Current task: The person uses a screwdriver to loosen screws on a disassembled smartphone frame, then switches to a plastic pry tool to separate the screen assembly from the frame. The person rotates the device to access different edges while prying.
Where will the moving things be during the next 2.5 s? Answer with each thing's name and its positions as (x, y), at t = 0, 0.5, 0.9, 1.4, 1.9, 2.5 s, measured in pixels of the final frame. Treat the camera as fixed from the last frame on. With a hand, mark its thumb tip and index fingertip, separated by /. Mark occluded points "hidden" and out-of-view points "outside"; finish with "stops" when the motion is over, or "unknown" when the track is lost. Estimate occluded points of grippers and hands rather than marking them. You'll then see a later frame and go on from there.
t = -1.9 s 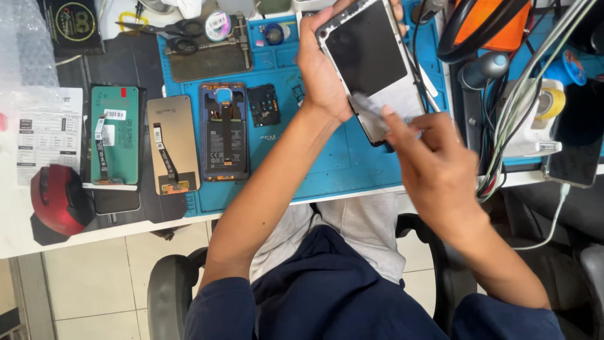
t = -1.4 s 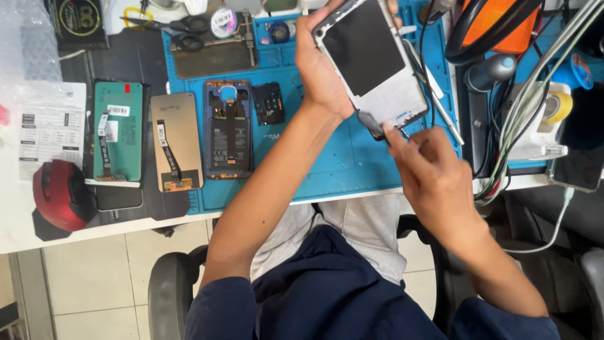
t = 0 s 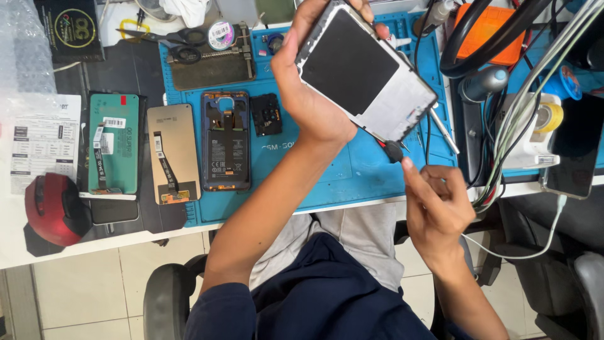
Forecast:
silver and black smartphone frame: (366, 73) (376, 83) (343, 119) (351, 121) (363, 124) (356, 128)
black and red cleaning brush: (415, 176) (419, 180) (426, 177) (424, 182) (444, 168) (452, 188)
left hand: (290, 38)/(340, 24) (297, 48)/(351, 34) (258, 105)/(306, 70) (274, 121)/(313, 81) (285, 123)/(326, 85) (270, 125)/(314, 89)
right hand: (413, 173)/(412, 159) (420, 175)/(415, 165) (414, 179)/(408, 167) (414, 189)/(406, 170) (435, 172)/(432, 156) (439, 191)/(439, 178)

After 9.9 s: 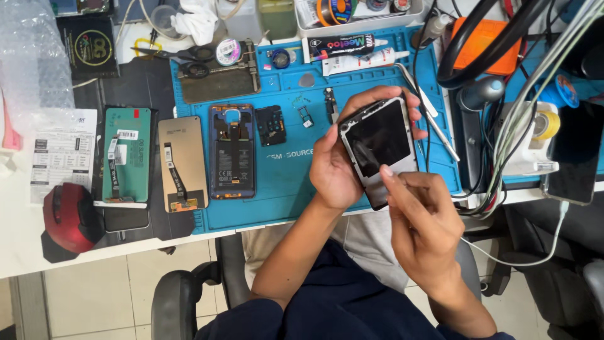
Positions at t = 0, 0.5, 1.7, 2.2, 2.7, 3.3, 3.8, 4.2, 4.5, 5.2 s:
silver and black smartphone frame: (381, 151) (383, 150) (309, 147) (324, 141) (320, 138) (356, 131) (370, 143) (350, 135) (372, 145) (334, 130)
black and red cleaning brush: (401, 186) (403, 202) hidden hidden hidden (355, 167) (370, 175) (396, 217) (381, 191) (383, 208)
left hand: (327, 123)/(388, 105) (330, 123)/(396, 104) (242, 127)/(273, 85) (258, 115)/(295, 75) (254, 112)/(291, 72) (298, 112)/(353, 84) (309, 120)/(371, 100) (285, 113)/(341, 87) (308, 120)/(369, 98) (258, 117)/(311, 80)
right hand: (394, 195)/(385, 170) (400, 214)/(385, 184) unknown

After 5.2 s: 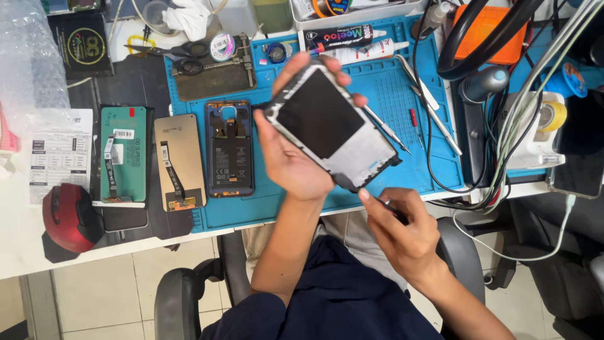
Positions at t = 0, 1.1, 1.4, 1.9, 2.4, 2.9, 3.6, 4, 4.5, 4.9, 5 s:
silver and black smartphone frame: (330, 126) (323, 127) (325, 130) (326, 132) (328, 135) (327, 137) (349, 169) (356, 167) (356, 166) (377, 192) (376, 194)
black and red cleaning brush: (383, 204) (413, 196) (416, 196) (394, 215) (422, 199) (437, 192) (428, 171) (440, 190) (440, 206) (464, 169) (464, 167)
left hand: (253, 113)/(306, 74) (247, 117)/(294, 73) (248, 118)/(298, 75) (250, 118)/(299, 78) (249, 133)/(297, 89) (249, 131)/(296, 87) (279, 131)/(340, 103) (294, 125)/(354, 101) (299, 119)/(360, 97) (331, 133)/(401, 137) (331, 134)/(402, 135)
right hand: (374, 212)/(366, 194) (396, 205)/(392, 187) (400, 204)/(393, 188) (399, 217)/(387, 200) (410, 206)/(407, 187) (419, 208)/(415, 188) (430, 179)/(409, 161) (445, 200)/(425, 180) (439, 219)/(422, 195) (471, 182)/(447, 159) (471, 178)/(447, 157)

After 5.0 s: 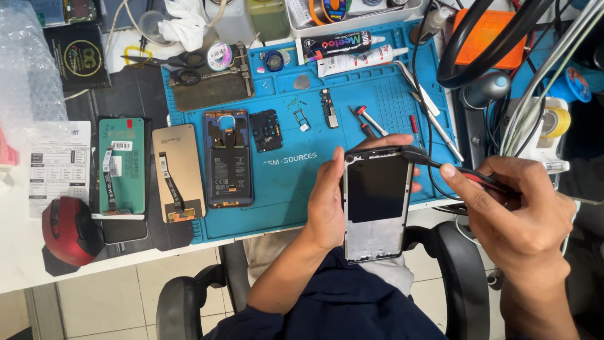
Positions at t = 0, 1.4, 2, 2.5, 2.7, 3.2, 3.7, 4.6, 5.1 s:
black and red cleaning brush: (466, 175) (461, 177) (475, 171) (475, 171) (477, 175) (467, 172) (460, 176) (479, 176) (472, 177)
left hand: (330, 143)/(403, 143) (337, 151)/(406, 153) (338, 146)/(404, 151) (344, 145)/(409, 155) (347, 146)/(413, 153) (344, 147)/(412, 151) (332, 146)/(418, 155) (324, 139)/(417, 155) (344, 144)/(417, 157)
right hand: (473, 185)/(448, 165) (466, 189)/(436, 169) (470, 186)/(452, 164) (467, 186)/(455, 159) (471, 192)/(458, 167) (460, 190)/(447, 164) (452, 193)/(442, 165) (468, 193)/(460, 166) (463, 193)/(453, 168)

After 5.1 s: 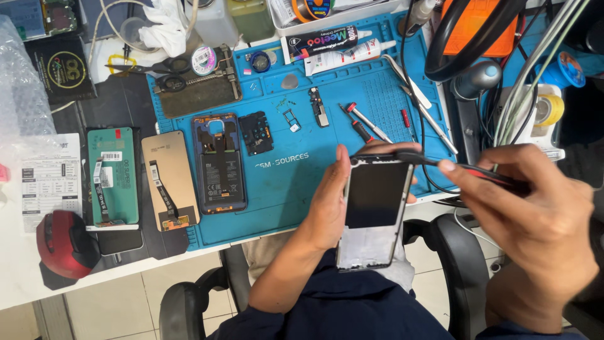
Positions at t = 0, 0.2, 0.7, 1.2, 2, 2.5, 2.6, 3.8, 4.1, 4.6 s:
silver and black smartphone frame: (375, 212) (373, 212) (369, 202) (366, 194) (366, 184) (370, 176) (373, 178) (370, 170) (337, 148) (324, 142)
black and red cleaning brush: (466, 170) (475, 173) (457, 200) (452, 195) (445, 154) (406, 233) (433, 153) (392, 141) (397, 224) (405, 220)
left hand: (334, 143)/(410, 153) (337, 141)/(409, 148) (323, 132)/(397, 139) (311, 125)/(394, 125) (330, 107)/(402, 124) (340, 102)/(409, 110) (341, 102)/(410, 109) (312, 106)/(389, 89) (268, 97)/(338, 64) (237, 107)/(302, 63)
right hand: (458, 186)/(446, 162) (469, 190)/(459, 164) (453, 220)/(441, 195) (454, 217)/(442, 191) (448, 187)/(426, 167) (423, 228)/(386, 219) (424, 197)/(399, 182) (399, 171)/(379, 137) (423, 241)/(377, 205) (421, 236)/(393, 208)

